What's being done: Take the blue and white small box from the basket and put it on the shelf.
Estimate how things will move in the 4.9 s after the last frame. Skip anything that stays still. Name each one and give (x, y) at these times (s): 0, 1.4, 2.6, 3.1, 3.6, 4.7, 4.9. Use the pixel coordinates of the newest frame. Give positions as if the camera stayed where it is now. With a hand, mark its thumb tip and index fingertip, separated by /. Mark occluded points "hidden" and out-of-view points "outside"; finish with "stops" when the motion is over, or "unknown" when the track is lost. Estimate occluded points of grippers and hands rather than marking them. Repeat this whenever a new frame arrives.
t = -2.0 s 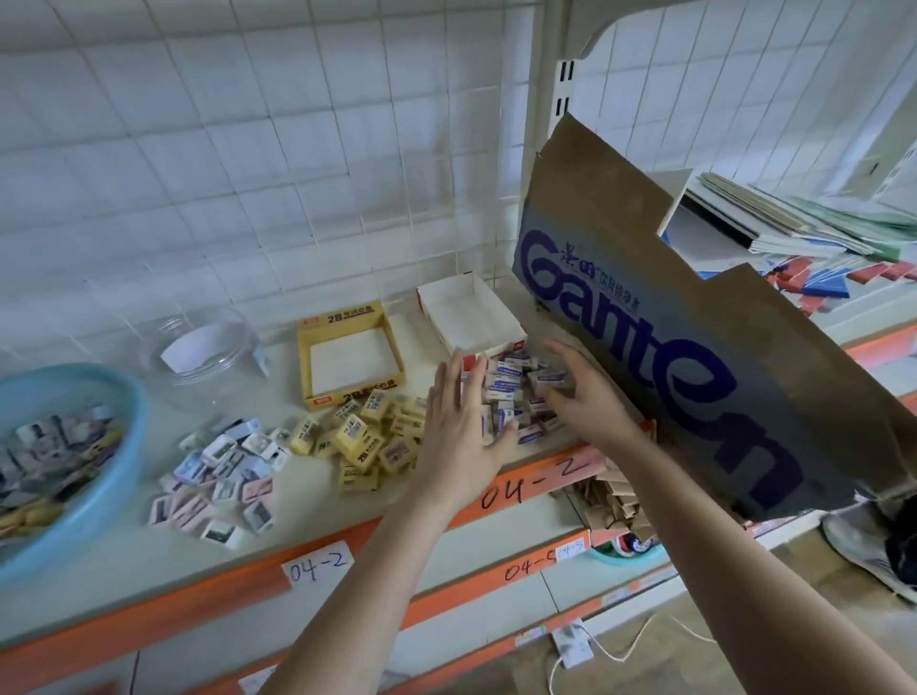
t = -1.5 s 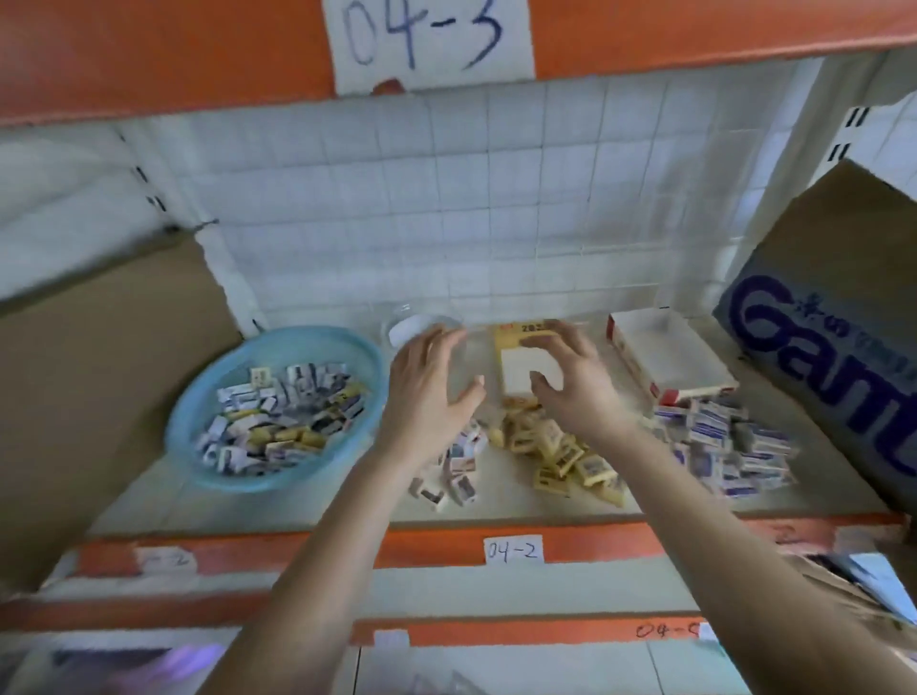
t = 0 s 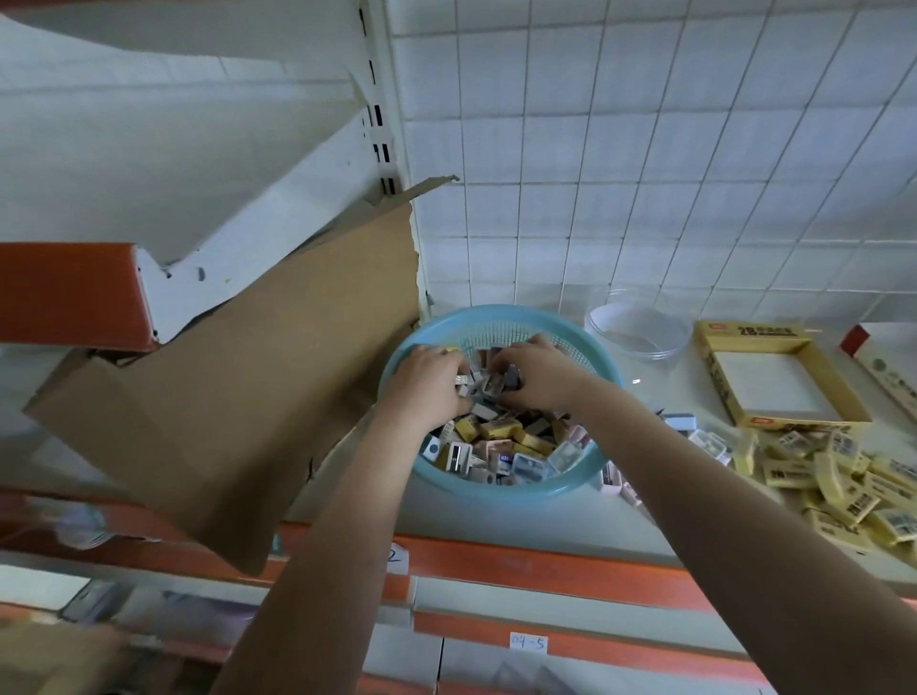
small pale pencil sharpener: (510, 378) (561, 324) (720, 436) hidden hidden hidden hidden
left hand: (472, 394)/(467, 358) (490, 360)/(498, 348) (676, 417)/(694, 387) (478, 361)/(491, 330) (487, 376)/(494, 340) (486, 377)/(492, 340) (492, 373)/(498, 349)
right hand: (494, 391)/(491, 367) (560, 335)/(559, 303) (728, 444)/(718, 397) (579, 362)/(556, 343) (529, 365)/(514, 340) (521, 376)/(510, 355) (519, 365)/(511, 343)

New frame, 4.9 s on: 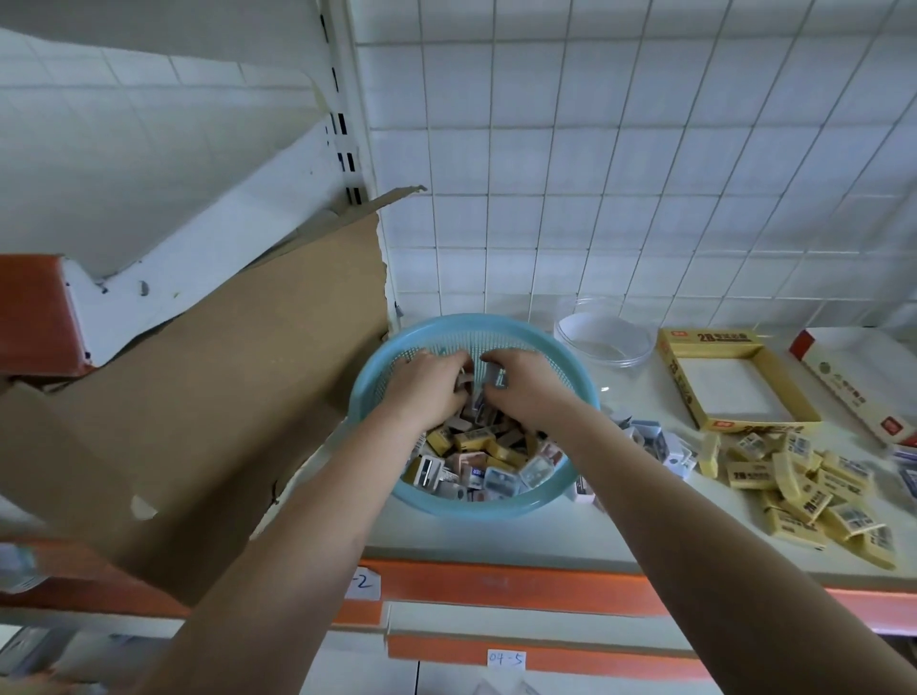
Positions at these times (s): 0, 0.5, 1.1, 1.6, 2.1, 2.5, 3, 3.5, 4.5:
small white pencil sharpener: (467, 373) (584, 337) (612, 415) hidden hidden hidden hidden hidden hidden
small blue pencil sharpener: (494, 375) (670, 347) (650, 425) hidden hidden hidden hidden hidden hidden
small pale pencil sharpener: hidden hidden hidden hidden hidden (501, 392) (509, 369) (504, 348) (695, 392)
left hand: (463, 385)/(469, 360) (591, 344)/(613, 331) (615, 388)/(634, 353) (447, 389)/(457, 364) (446, 392)/(454, 356) (465, 391)/(463, 360) (475, 405)/(477, 366) (486, 415)/(510, 398) (636, 397)/(655, 372)
right hand: (491, 376)/(482, 354) (662, 357)/(650, 318) (671, 389)/(661, 348) (530, 377)/(509, 351) (505, 391)/(486, 373) (503, 395)/(481, 375) (503, 363)/(486, 337) (504, 345)/(501, 318) (697, 395)/(690, 350)

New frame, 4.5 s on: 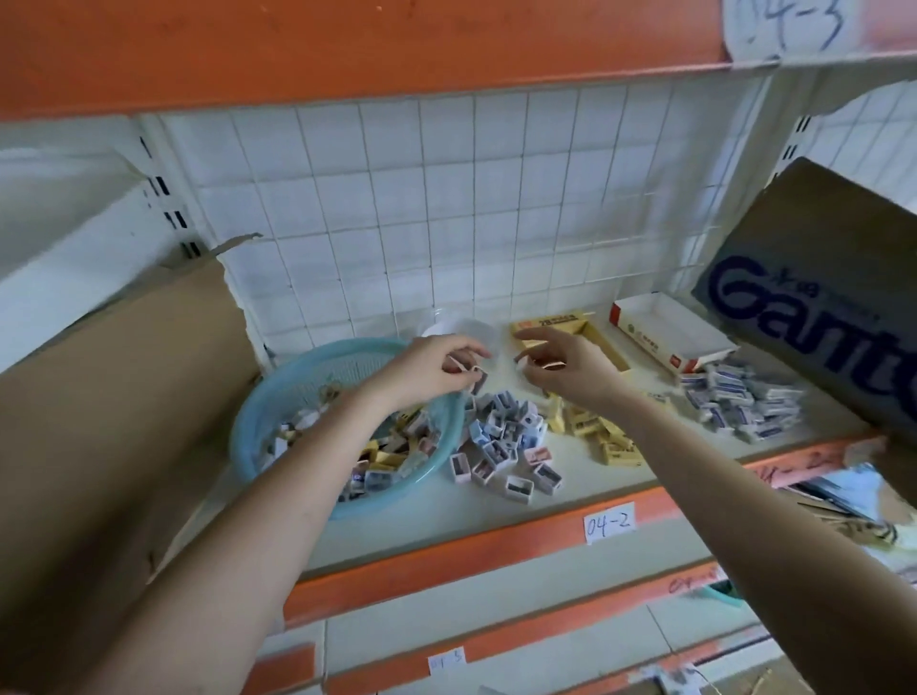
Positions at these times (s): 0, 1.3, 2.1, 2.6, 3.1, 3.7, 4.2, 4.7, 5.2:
small blue pencil sharpener: hidden hidden (379, 383) (461, 378) hidden hidden hidden hidden hidden
small white pencil sharpener: hidden hidden (340, 416) (398, 378) (351, 398) (409, 372) hidden hidden hidden
small pale pencil sharpener: hidden hidden hidden hidden hidden (480, 341) (509, 383) hidden hidden
left hand: (482, 380)/(493, 356) (356, 453)/(361, 420) (345, 421)/(357, 401) (412, 393)/(425, 368) (360, 413)/(373, 389) (423, 382)/(438, 363) (467, 389)/(479, 360) (335, 419)/(346, 395) (354, 444)/(357, 417)
right hand: (525, 367)/(515, 334) (396, 431)/(381, 436) (380, 382)/(379, 377) (462, 369)/(452, 369) (409, 434)/(395, 437) (469, 347)/(455, 340) (509, 369)/(496, 344) (425, 378)/(405, 367) (415, 414)/(400, 409)

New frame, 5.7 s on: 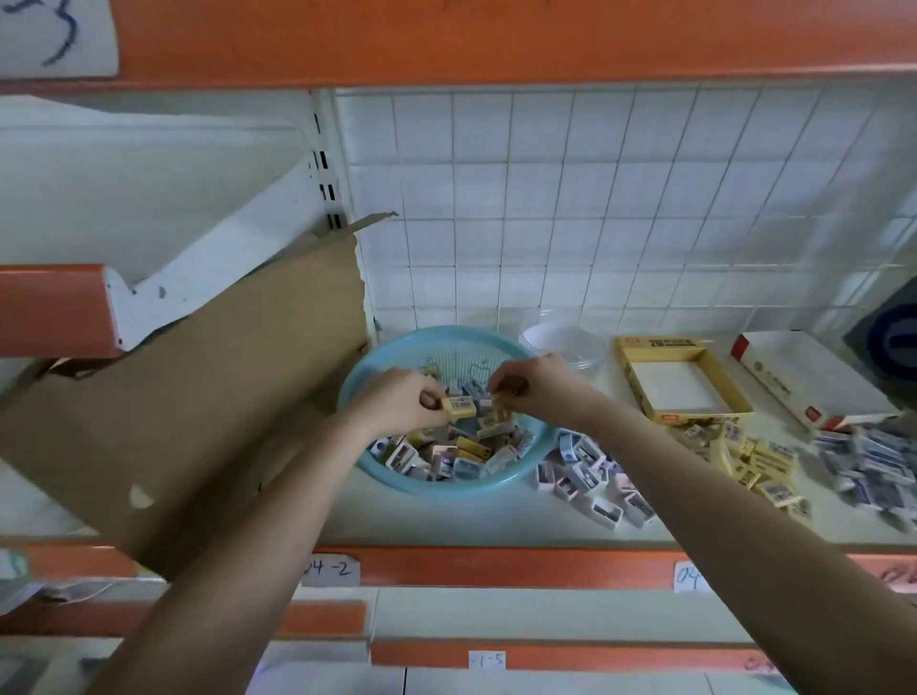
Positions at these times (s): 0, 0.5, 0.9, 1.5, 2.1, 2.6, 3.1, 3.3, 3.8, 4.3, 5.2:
yellow eraser: (458, 407) (650, 382) (763, 492) (727, 469) hidden hidden hidden hidden hidden hidden hidden
yellow eraser: (504, 394) (732, 398) hidden hidden hidden hidden hidden hidden hidden hidden hidden
small blue and white box: hidden hidden hidden hidden hidden hidden hidden (432, 384) (470, 341) (687, 345) hidden
small blue and white box: hidden hidden hidden hidden hidden hidden (458, 385) (459, 386) (522, 361) (771, 373) hidden
left hand: (452, 416)/(451, 398) (636, 382)/(637, 384) (759, 497)/(750, 475) (705, 483)/(709, 454) (483, 454)/(489, 428) (417, 401)/(422, 380) (427, 379)/(437, 363) (431, 377)/(433, 365) (478, 342)/(475, 336) (685, 354)/(701, 334) (882, 421)/(893, 395)
right hand: (502, 397)/(493, 387) (749, 390)/(743, 386) (805, 452)/(792, 433) (794, 413)/(768, 404) (597, 415)/(577, 409) (502, 399)/(480, 384) (458, 400)/(446, 384) (458, 384)/(451, 380) (533, 346)/(512, 345) (777, 381)/(753, 366) outside

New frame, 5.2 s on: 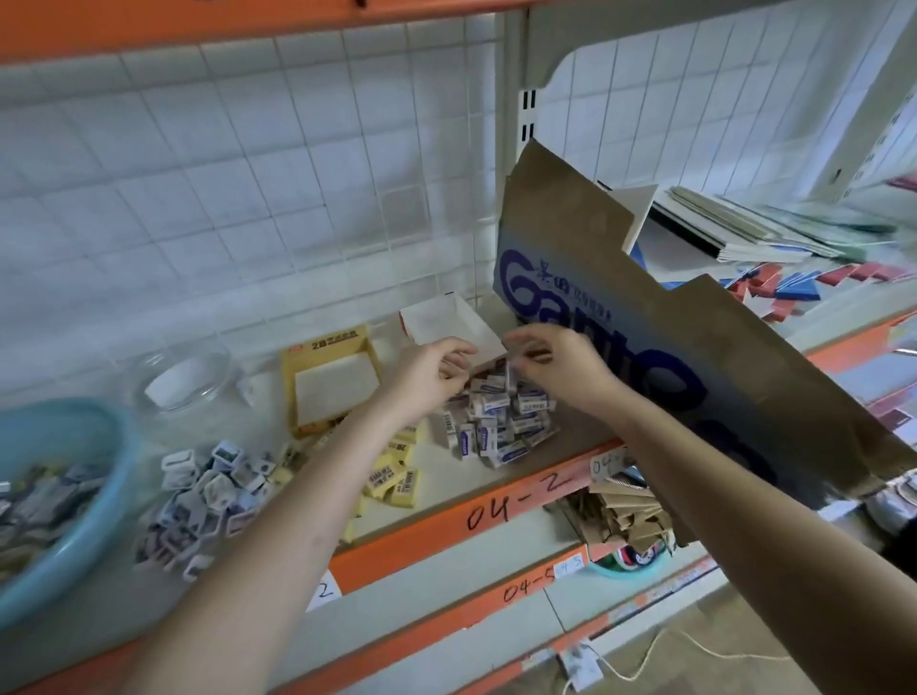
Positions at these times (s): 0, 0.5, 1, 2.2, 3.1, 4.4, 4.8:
small blue and white box: hidden hidden hidden (36, 425) (404, 380) hidden hidden
small blue and white box: hidden hidden hidden (77, 422) (484, 352) hidden hidden
left hand: (462, 376)/(473, 347) (269, 412)/(282, 379) outside (36, 440)/(38, 421) (406, 392)/(414, 370) (79, 459)/(90, 431) outside
right hand: (515, 358)/(502, 333) (329, 372)/(313, 367) (76, 442)/(50, 440) (74, 427)/(75, 415) (476, 356)/(476, 339) (172, 406)/(156, 403) (33, 454)/(0, 458)

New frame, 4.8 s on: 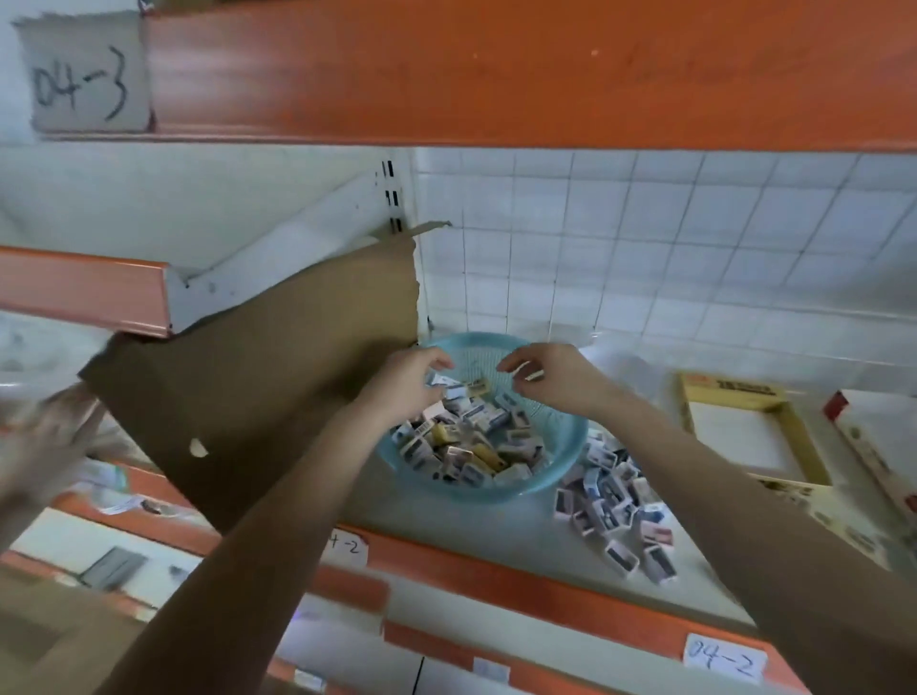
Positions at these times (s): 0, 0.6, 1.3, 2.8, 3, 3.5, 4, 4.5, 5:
small blue and white box: hidden (458, 396) (465, 361) outside outside hidden hidden hidden hidden
small blue and white box: hidden (505, 404) (495, 405) outside outside outside outside hidden hidden
left hand: (438, 387)/(449, 364) (461, 400)/(473, 391) (469, 366)/(470, 355) outside outside outside outside outside (667, 449)/(640, 399)
right hand: (521, 380)/(497, 372) (502, 418)/(488, 402) (488, 410)/(490, 391) outside outside outside outside outside (775, 438)/(756, 412)

